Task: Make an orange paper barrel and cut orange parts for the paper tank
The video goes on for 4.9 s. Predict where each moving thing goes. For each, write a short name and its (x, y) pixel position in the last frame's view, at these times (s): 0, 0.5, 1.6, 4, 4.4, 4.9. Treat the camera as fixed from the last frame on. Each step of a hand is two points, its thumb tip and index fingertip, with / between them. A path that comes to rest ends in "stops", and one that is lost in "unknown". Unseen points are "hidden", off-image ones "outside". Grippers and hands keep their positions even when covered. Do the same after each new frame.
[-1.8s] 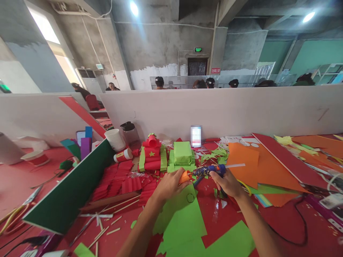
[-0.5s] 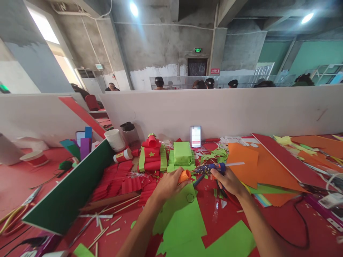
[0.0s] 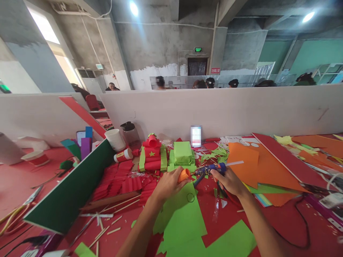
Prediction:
blue hot glue gun: (213, 169) (213, 169) (211, 169) (223, 175) (223, 177) (228, 181)
right hand: (210, 170)/(217, 182) (210, 171)/(218, 183) (211, 170)/(214, 180) (230, 185)/(233, 182) (234, 185)/(234, 182) (214, 183)/(214, 181)

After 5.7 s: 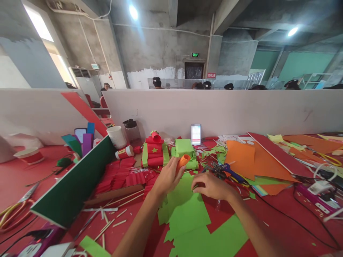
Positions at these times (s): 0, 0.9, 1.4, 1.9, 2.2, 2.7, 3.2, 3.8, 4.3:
orange paper tube: (183, 162) (193, 171) (192, 170) (192, 169) (192, 170) (193, 171) stops
small green paper disc: (194, 185) (198, 165) (198, 165) (197, 164) (198, 165) (199, 168) stops
left hand: (184, 168)/(183, 163) (194, 176)/(193, 172) (194, 175)/(193, 171) (193, 174)/(192, 171) (194, 175)/(194, 170) (195, 176)/(195, 171) (195, 177)/(195, 171) stops
right hand: (194, 190)/(193, 192) (203, 166)/(198, 162) (203, 167)/(197, 164) (202, 168)/(197, 161) (202, 167)/(198, 160) (199, 173)/(195, 163) (199, 173)/(195, 165) (201, 170)/(196, 165) (201, 169)/(198, 167)

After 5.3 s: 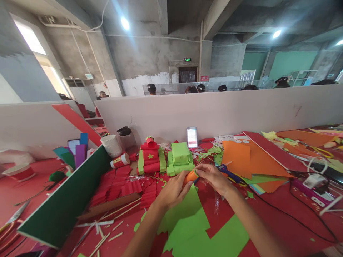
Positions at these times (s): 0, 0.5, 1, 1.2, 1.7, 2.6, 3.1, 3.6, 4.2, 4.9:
orange paper tube: (191, 177) (191, 178) (191, 178) (191, 177) (191, 177) (189, 175) (188, 175) (186, 174) (185, 173) (182, 172)
small green paper disc: (196, 173) (197, 174) (197, 174) (196, 172) (197, 174) (194, 171) (193, 169) (191, 168) (190, 167) (185, 170)
left hand: (192, 183)/(192, 176) (192, 184)/(192, 178) (192, 183)/(192, 178) (192, 182)/(192, 176) (192, 183)/(192, 177) (191, 180)/(190, 176) (193, 182)/(191, 173) (192, 179)/(189, 175) (190, 178)/(188, 175) (187, 176)/(189, 167)
right hand: (196, 172)/(193, 172) (196, 171)/(196, 171) (197, 172)/(196, 170) (197, 175)/(194, 169) (196, 174)/(194, 171) (199, 167)/(194, 164) (199, 173)/(190, 167) (201, 170)/(192, 167) (197, 174)/(197, 178) (203, 181)/(205, 182)

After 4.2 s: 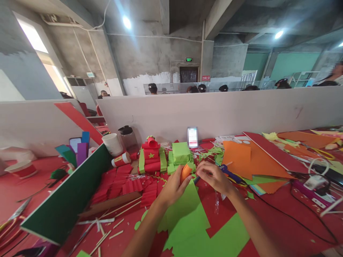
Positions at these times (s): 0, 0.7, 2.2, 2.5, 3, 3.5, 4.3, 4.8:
orange paper tube: (185, 173) (182, 172) (180, 170) (179, 168) (181, 170) (181, 170) (187, 183) (187, 183)
small green paper disc: (191, 167) (186, 169) (184, 164) (182, 162) (184, 164) (184, 160) (191, 164) (191, 165)
left hand: (191, 177)/(188, 174) (188, 176)/(189, 167) (186, 172)/(184, 170) (185, 170)/(183, 170) (187, 173)/(185, 169) (188, 172)/(186, 171) (193, 177)/(195, 174) (194, 176)/(195, 174)
right hand: (198, 174)/(197, 177) (203, 181)/(206, 182) (198, 175)/(192, 177) (195, 180)/(197, 182) (192, 181)/(197, 183) (193, 182)/(197, 184) (195, 171)/(191, 164) (197, 169)/(194, 167)

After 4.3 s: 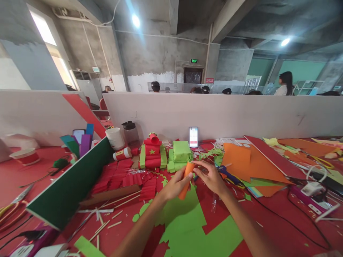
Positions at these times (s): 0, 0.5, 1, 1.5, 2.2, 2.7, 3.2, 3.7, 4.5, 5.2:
orange paper tube: (186, 180) (186, 180) (188, 175) (183, 173) (189, 172) (184, 173) (180, 170) (176, 167) (181, 173) (185, 174)
small green paper disc: (191, 162) (191, 163) (192, 163) (187, 158) (193, 165) (186, 157) hidden hidden hidden hidden
left hand: (193, 174)/(194, 172) (194, 174)/(195, 173) (194, 175)/(194, 175) (191, 170)/(190, 169) (196, 179)/(196, 173) (189, 169)/(190, 165) (179, 161)/(180, 164) (175, 157)/(176, 160) (183, 164)/(180, 165) (185, 169)/(183, 172)
right hand: (195, 169)/(191, 162) (197, 168)/(194, 165) (196, 169)/(196, 169) (197, 169)/(197, 171) (198, 170)/(197, 170) (198, 168)/(199, 172) (193, 175)/(198, 182) (195, 174)/(196, 177) (192, 177)/(195, 180) (188, 182)/(185, 174)

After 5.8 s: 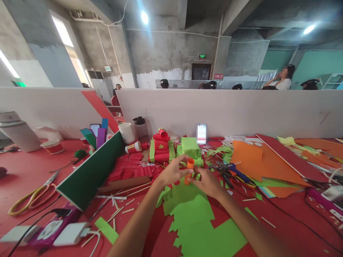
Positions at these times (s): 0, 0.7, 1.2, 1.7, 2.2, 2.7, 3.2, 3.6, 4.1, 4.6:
orange paper tube: (189, 172) (182, 166) (182, 168) (182, 168) (182, 170) (182, 175) stops
blue-grey pen: (206, 172) (206, 172) hidden hidden hidden (203, 169) (204, 171) (208, 168) (207, 165) (197, 178)
left hand: (195, 172)/(194, 163) (185, 162)/(183, 155) (185, 164)/(183, 156) (185, 165)/(184, 156) (186, 166)/(184, 157) (187, 173)/(185, 165) (186, 175)/(184, 168) stops
right hand: (189, 179)/(187, 170) (188, 208)/(187, 183) (204, 177)/(196, 172) (204, 176)/(200, 181) (202, 178)/(199, 183) (206, 165)/(205, 163) (206, 163)/(202, 163) (209, 161)/(207, 168) (206, 165)/(202, 166) (190, 180)/(191, 181)

